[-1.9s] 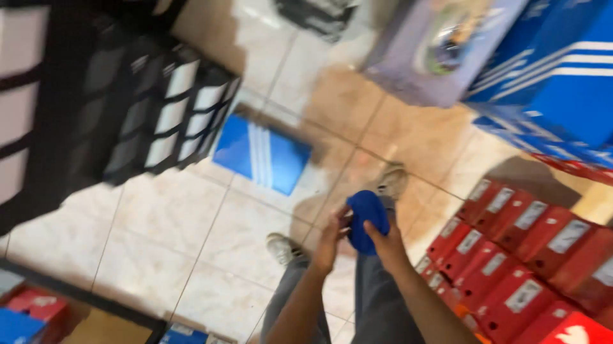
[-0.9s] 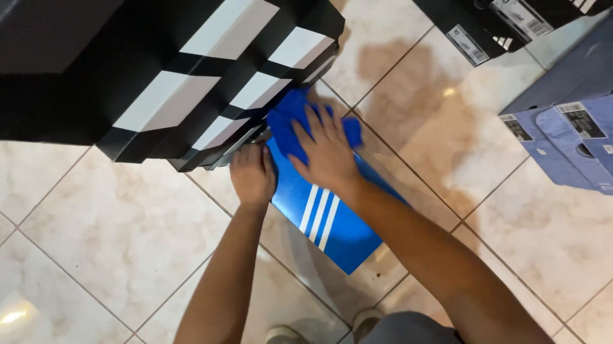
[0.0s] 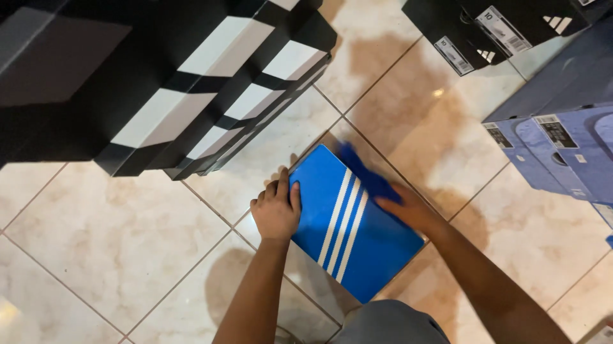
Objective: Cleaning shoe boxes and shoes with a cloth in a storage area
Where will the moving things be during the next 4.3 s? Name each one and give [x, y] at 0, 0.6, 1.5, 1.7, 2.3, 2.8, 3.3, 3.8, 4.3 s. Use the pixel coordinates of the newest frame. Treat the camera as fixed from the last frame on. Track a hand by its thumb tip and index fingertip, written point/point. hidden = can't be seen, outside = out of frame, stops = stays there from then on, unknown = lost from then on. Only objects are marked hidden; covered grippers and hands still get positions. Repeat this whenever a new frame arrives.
blue cloth: [369, 177] [364, 170] [327, 157] [301, 222] [351, 273] [436, 210] [428, 213] [465, 185] [440, 178]
blue Adidas shoe box: [347, 225] [351, 221] [335, 237] [344, 226] [372, 216] [368, 207] [367, 207] [407, 190] [407, 188]
left hand: [297, 184]/[287, 169] [300, 184]/[290, 171] [262, 189]/[247, 163] [241, 189]/[259, 160] [318, 169]/[302, 169] [290, 179]/[280, 185] [285, 180]/[277, 188] [325, 219]/[283, 174] [349, 182]/[333, 165]
right hand: [366, 202]/[369, 188] [364, 196]/[366, 177] [336, 194]/[335, 163] [320, 255]/[305, 229] [384, 310]/[369, 277] [424, 236]/[419, 233] [426, 235]/[410, 231] [476, 177]/[464, 173] [433, 185]/[423, 183]

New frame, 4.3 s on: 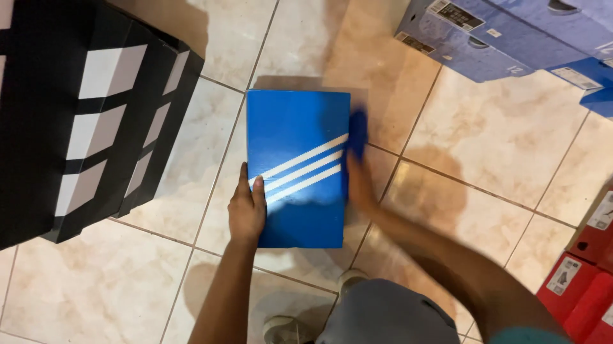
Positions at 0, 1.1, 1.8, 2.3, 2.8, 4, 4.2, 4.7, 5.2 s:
blue cloth: [357, 134] [366, 208] [331, 178] [204, 90] [206, 94] [230, 187] [256, 183] [322, 223] [384, 196]
blue Adidas shoe box: [298, 169] [304, 168] [301, 180] [239, 183] [240, 182] [251, 173] [255, 174] [272, 171] [307, 154]
left hand: [260, 179]/[246, 165] [262, 185]/[251, 173] [220, 183]/[229, 161] [155, 203]/[140, 170] [156, 202]/[147, 167] [166, 207]/[156, 175] [173, 209]/[160, 178] [178, 220]/[188, 170] [287, 163]/[254, 158]
right hand: [347, 146]/[349, 143] [371, 210]/[366, 187] [332, 216]/[325, 190] [217, 143]/[217, 101] [217, 140]/[210, 110] [242, 215]/[244, 198] [269, 182]/[273, 164] [347, 222]/[339, 205] [353, 192]/[359, 170]

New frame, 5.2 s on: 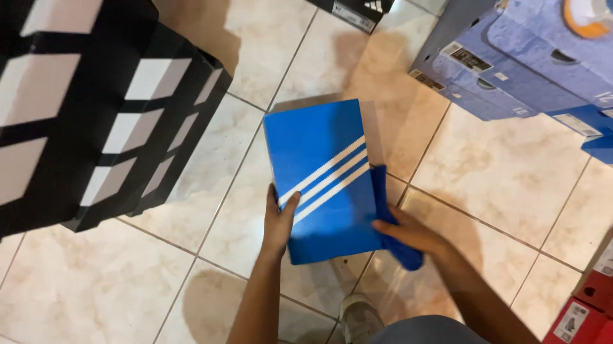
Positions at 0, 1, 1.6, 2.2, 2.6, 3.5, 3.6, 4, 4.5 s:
blue cloth: [395, 229] outside hidden outside outside outside outside hidden hidden
blue Adidas shoe box: [322, 182] [415, 316] hidden outside outside outside outside outside hidden

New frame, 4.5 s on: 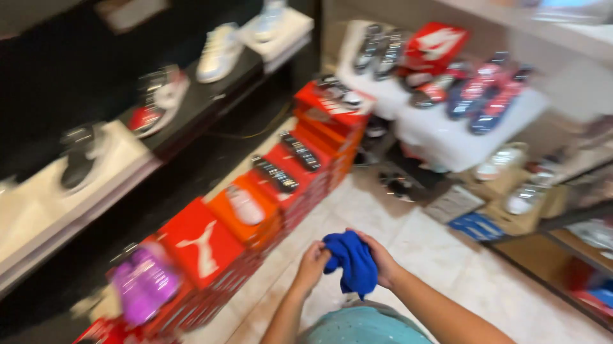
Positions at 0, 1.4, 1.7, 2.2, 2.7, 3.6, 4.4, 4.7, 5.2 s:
blue cloth: [351, 262] [461, 79] [463, 62] [474, 20] [459, 21] [593, 129] [581, 188] [517, 203] [512, 236]
red Nike shoe box: [436, 48] outside outside outside outside outside outside outside [580, 106]
left hand: [330, 252]/[330, 253] [417, 47]/[413, 60] [407, 53]/[395, 57] [416, 55]/[398, 49] [436, 65]/[431, 43] [546, 126]/[543, 112] [558, 106]/[563, 122] [552, 117]/[550, 140] [535, 150]/[527, 176]
right hand: [360, 235]/[348, 232] [479, 77]/[475, 80] [470, 57]/[474, 56] [450, 23]/[465, 15] [452, 20]/[453, 17] [537, 130]/[577, 115] [601, 174]/outside [538, 201]/[552, 224] [489, 203]/[515, 227]

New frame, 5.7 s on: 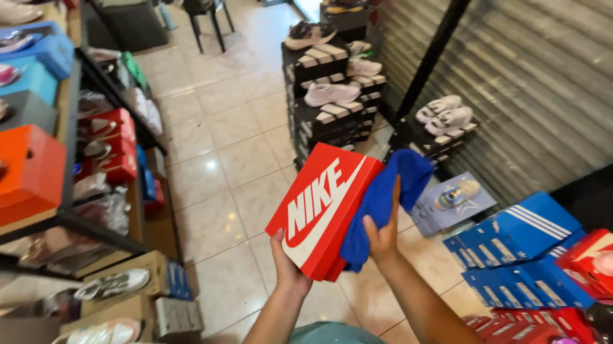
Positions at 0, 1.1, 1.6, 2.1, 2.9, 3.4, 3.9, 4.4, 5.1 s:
blue cloth: [385, 201] [424, 205] [407, 177] [442, 198] [533, 269] [548, 242] [554, 240] [508, 190] [500, 186]
red Nike shoe box: [324, 210] [391, 126] [420, 121] [539, 126] [591, 170] [580, 190] [593, 193] [602, 154] [579, 146]
left hand: [282, 228]/[304, 217] [356, 134]/[351, 133] [397, 138]/[400, 155] [477, 145]/[485, 161] [536, 192]/[531, 185] [528, 207]/[516, 197] [530, 207]/[521, 199] [530, 162]/[522, 162] [512, 157]/[509, 157]
right hand: [360, 225]/[389, 189] [418, 167]/[410, 170] [366, 190]/[387, 168] [420, 211]/[434, 191] [556, 271]/[543, 280] [563, 234]/[559, 246] [569, 231]/[562, 243] [495, 188]/[508, 183] [487, 186]/[496, 178]

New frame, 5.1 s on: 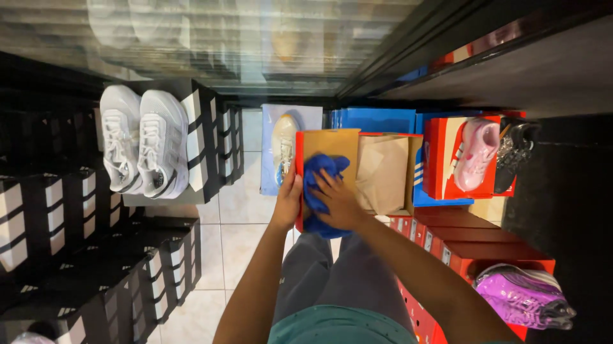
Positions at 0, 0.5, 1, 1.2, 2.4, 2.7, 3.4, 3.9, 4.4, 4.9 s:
blue cloth: [324, 191] [362, 226] [425, 268] [387, 238] outside outside outside outside outside outside
red Nike shoe box: [357, 177] [397, 186] [391, 176] [399, 175] [396, 199] hidden hidden hidden hidden hidden
left hand: [298, 175]/[294, 158] [327, 189]/[318, 169] [353, 182]/[336, 170] [353, 178]/[332, 165] outside outside outside outside outside outside
right hand: [316, 212]/[311, 185] [369, 233]/[367, 215] [415, 252]/[415, 220] [391, 226]/[407, 200] outside outside outside outside outside outside

